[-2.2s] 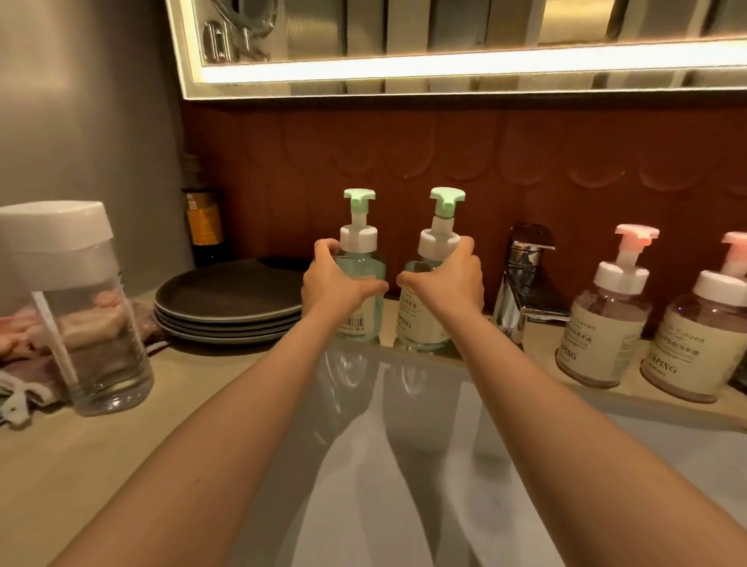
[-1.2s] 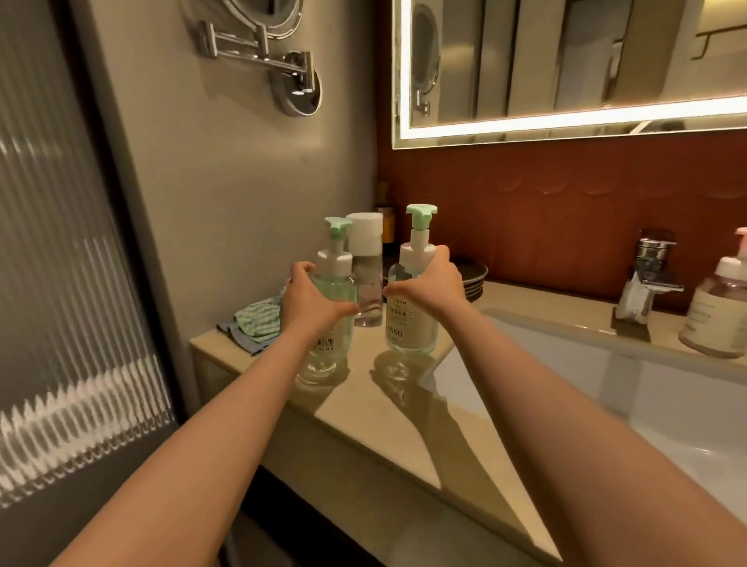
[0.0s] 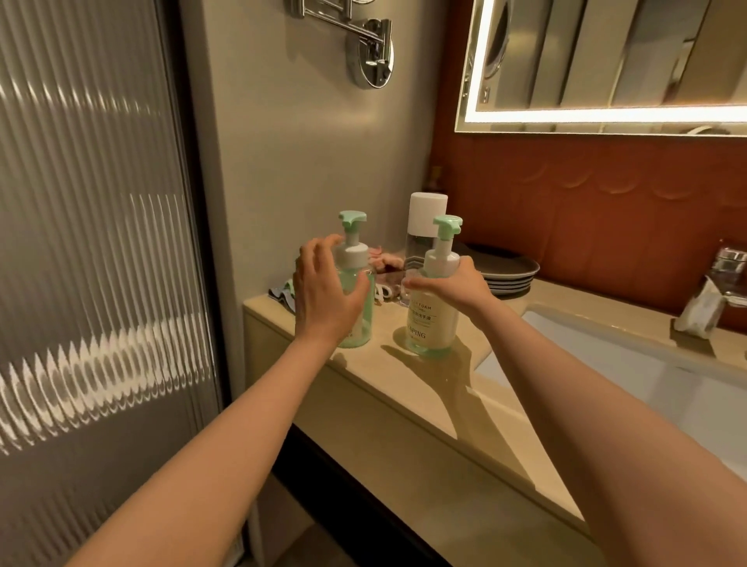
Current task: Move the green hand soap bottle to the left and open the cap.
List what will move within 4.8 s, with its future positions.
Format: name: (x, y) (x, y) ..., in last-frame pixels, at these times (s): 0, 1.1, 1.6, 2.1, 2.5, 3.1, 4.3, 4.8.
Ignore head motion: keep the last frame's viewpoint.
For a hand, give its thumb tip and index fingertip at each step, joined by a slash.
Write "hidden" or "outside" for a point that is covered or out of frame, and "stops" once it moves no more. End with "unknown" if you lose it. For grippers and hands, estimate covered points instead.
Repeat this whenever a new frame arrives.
green hand soap bottle: (432, 313) (441, 328) (436, 336) (434, 339) (432, 338) (432, 337) (424, 341) (424, 341)
green and white pump cap: (444, 248) (447, 256) (438, 256) (437, 258) (442, 258) (486, 153) (445, 295) hidden
left hand: (370, 269)/(337, 237) (471, 305)/(425, 280) (467, 312)/(415, 291) (466, 314)/(413, 291) (457, 315)/(408, 289) (474, 311)/(406, 287) (442, 219)/(402, 210) (429, 202)/(416, 210)
right hand: (395, 276)/(437, 264) (464, 268)/(484, 234) (466, 275)/(495, 252) (450, 272)/(481, 248) (405, 283)/(452, 253) (452, 174)/(489, 160) (444, 312)/(450, 276) (421, 319)/(425, 301)

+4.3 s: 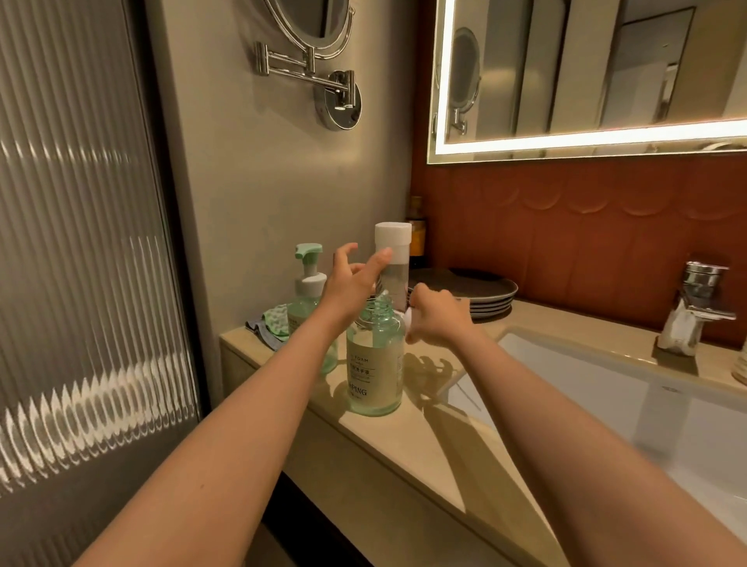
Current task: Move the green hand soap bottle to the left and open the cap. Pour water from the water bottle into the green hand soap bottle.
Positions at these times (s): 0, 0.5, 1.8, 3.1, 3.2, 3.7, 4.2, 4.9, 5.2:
green and white pump cap: (406, 320) hidden hidden (415, 345) stops
clear water bottle: (393, 276) (391, 277) (407, 249) (464, 358) stops
white water bottle cap: (393, 234) (393, 234) (419, 195) (485, 261) (491, 262) (479, 264) (478, 269) (484, 261) (478, 263)
left hand: (387, 247)/(357, 240) (380, 232)/(374, 240) (373, 205)/(376, 225) (510, 266)/(471, 241) (516, 263)/(467, 239) (503, 298)/(453, 248) (515, 305)/(458, 266) (502, 307)/(459, 249) (501, 310)/(459, 248)
right hand: (406, 338)/(412, 301) (387, 345)/(394, 327) (388, 228)/(420, 219) (432, 322)/(467, 292) (434, 323)/(472, 289) (439, 338)/(472, 296) (430, 253)/(461, 258) (442, 254)/(433, 244) (437, 254)/(424, 241)

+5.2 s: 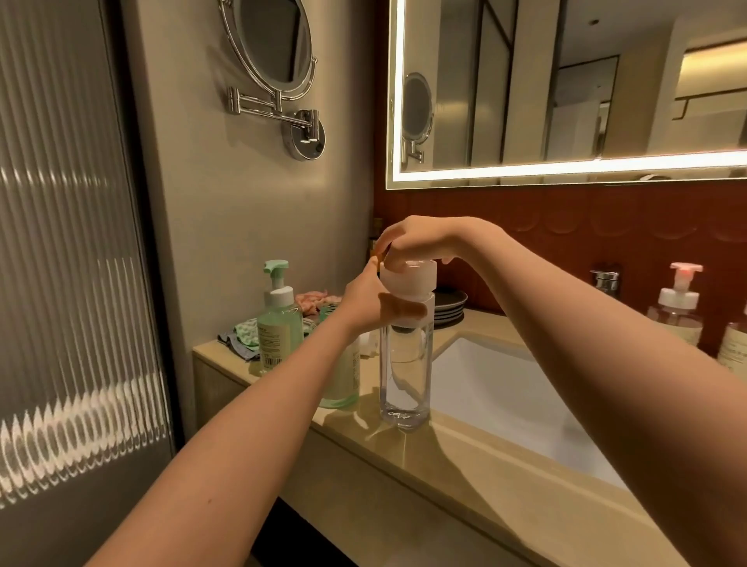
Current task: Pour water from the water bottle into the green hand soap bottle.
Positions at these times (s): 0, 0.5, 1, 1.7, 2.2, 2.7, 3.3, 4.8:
green hand soap bottle: (342, 368) (342, 368) (342, 368) (342, 368) (342, 368) (342, 368) (356, 369) (397, 364)
clear water bottle: (406, 355) (400, 355) (384, 357) (384, 357) (384, 357) (388, 356) (438, 343) (476, 319)
white water bottle cap: (410, 271) (406, 248) (415, 301) (382, 360) (386, 368) (386, 368) (386, 368) hidden
left hand: (432, 309)/(402, 261) (412, 307)/(362, 254) (401, 314)/(359, 253) (395, 314)/(361, 262) (398, 313)/(358, 257) (332, 335)/(305, 287) (386, 345)/(338, 322) (424, 346)/(379, 318)
right hand: (380, 265)/(372, 256) (399, 259)/(382, 231) (403, 300)/(416, 288) (378, 349)/(390, 339) (401, 331)/(383, 294) (360, 326)/(383, 296) (403, 334)/(410, 293) (440, 332)/(429, 295)

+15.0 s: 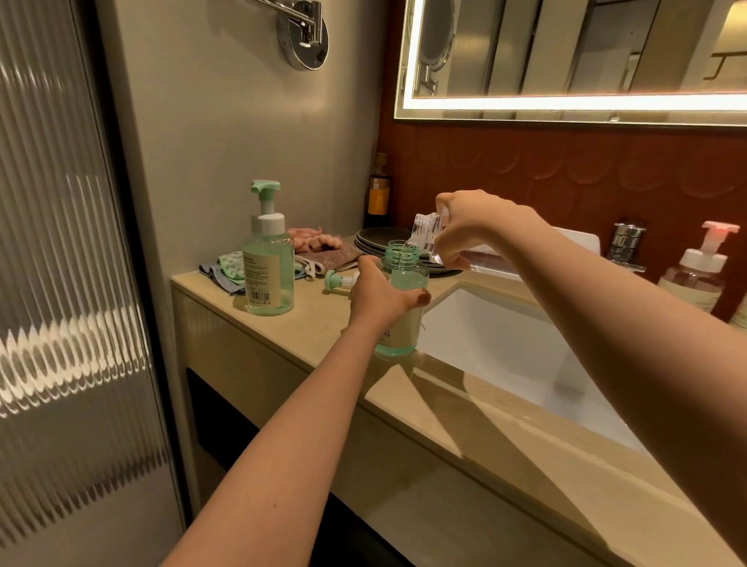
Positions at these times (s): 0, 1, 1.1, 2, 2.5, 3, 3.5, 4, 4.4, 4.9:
green hand soap bottle: (399, 304) (399, 305) (399, 305) (399, 305) (399, 305) (399, 304) (396, 307) (368, 309) (342, 309) (327, 310)
clear water bottle: (503, 246) (503, 244) (503, 244) (503, 243) (504, 242) (500, 253) (473, 293) (434, 273) (389, 271) (348, 247)
left hand: (428, 286)/(379, 257) (428, 286)/(378, 258) (429, 286)/(378, 258) (428, 286)/(378, 258) (428, 286)/(379, 258) (427, 286)/(378, 257) (427, 290)/(378, 259) (403, 293)/(356, 259) (375, 295)/(333, 256) (358, 294)/(314, 253)
right hand: (457, 266)/(438, 228) (456, 266)/(438, 229) (456, 266)/(439, 230) (458, 265)/(440, 230) (455, 266)/(437, 229) (454, 269)/(440, 230) (437, 269)/(443, 243) (409, 241)/(432, 216) (363, 244)/(388, 219) (316, 223)/(358, 205)

